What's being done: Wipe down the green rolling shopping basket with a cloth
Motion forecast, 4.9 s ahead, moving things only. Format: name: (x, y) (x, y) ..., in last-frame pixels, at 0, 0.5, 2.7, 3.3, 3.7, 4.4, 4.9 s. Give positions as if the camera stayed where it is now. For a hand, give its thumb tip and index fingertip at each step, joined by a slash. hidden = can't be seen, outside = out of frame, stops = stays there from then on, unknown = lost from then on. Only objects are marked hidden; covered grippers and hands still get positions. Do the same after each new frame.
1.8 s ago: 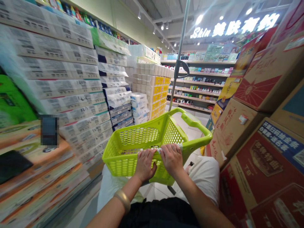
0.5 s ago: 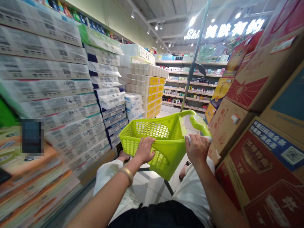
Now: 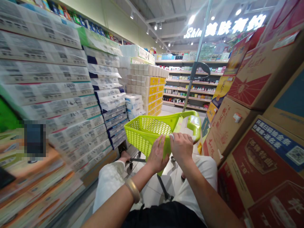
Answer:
white cloth: (175, 136) (176, 142) (172, 125) (158, 126) (166, 126) (178, 127) (165, 125)
left hand: (167, 155)/(165, 136) (172, 149)/(173, 131) unknown
right hand: (171, 135)/(172, 138) (178, 141)/(174, 139) (164, 122)/(166, 127) (157, 126)/(155, 124) (151, 129)/(150, 125) (171, 129)/(167, 125) (165, 125)/(162, 123)

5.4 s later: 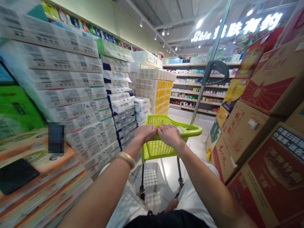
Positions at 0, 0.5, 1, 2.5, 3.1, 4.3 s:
white cloth: (169, 128) (189, 128) (175, 131) (172, 130) (172, 129) (176, 131)
right hand: (157, 129)/(158, 133) (191, 126)/(188, 128) (163, 138)/(160, 131) (157, 132)/(157, 132) (163, 128)/(163, 131) (165, 139)/(163, 133)

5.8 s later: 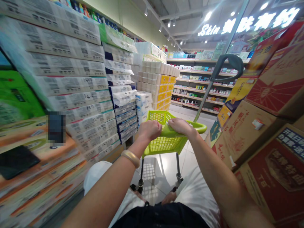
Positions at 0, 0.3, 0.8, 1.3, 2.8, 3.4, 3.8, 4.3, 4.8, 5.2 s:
white cloth: (183, 124) (176, 125) (188, 128) (178, 126) (187, 127) (195, 127) (179, 127) (180, 124) (178, 122) (188, 122)
right hand: (170, 121)/(171, 126) (166, 124)/(165, 126) (185, 131)/(182, 126) (170, 127)/(167, 123) (178, 126)/(176, 123) (190, 127)/(187, 124) (166, 136)/(163, 130) (167, 128)/(165, 125) (166, 121)/(168, 127) (179, 120)/(181, 127)

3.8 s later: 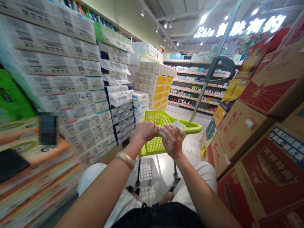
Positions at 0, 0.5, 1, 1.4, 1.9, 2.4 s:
white cloth: (176, 127) (177, 125) (175, 122) (185, 122) (176, 125) (182, 126)
right hand: (163, 136)/(160, 130) (164, 128)/(162, 125) (163, 121)/(165, 127) (176, 120)/(178, 128) (168, 128)/(164, 125) (176, 133)/(171, 127)

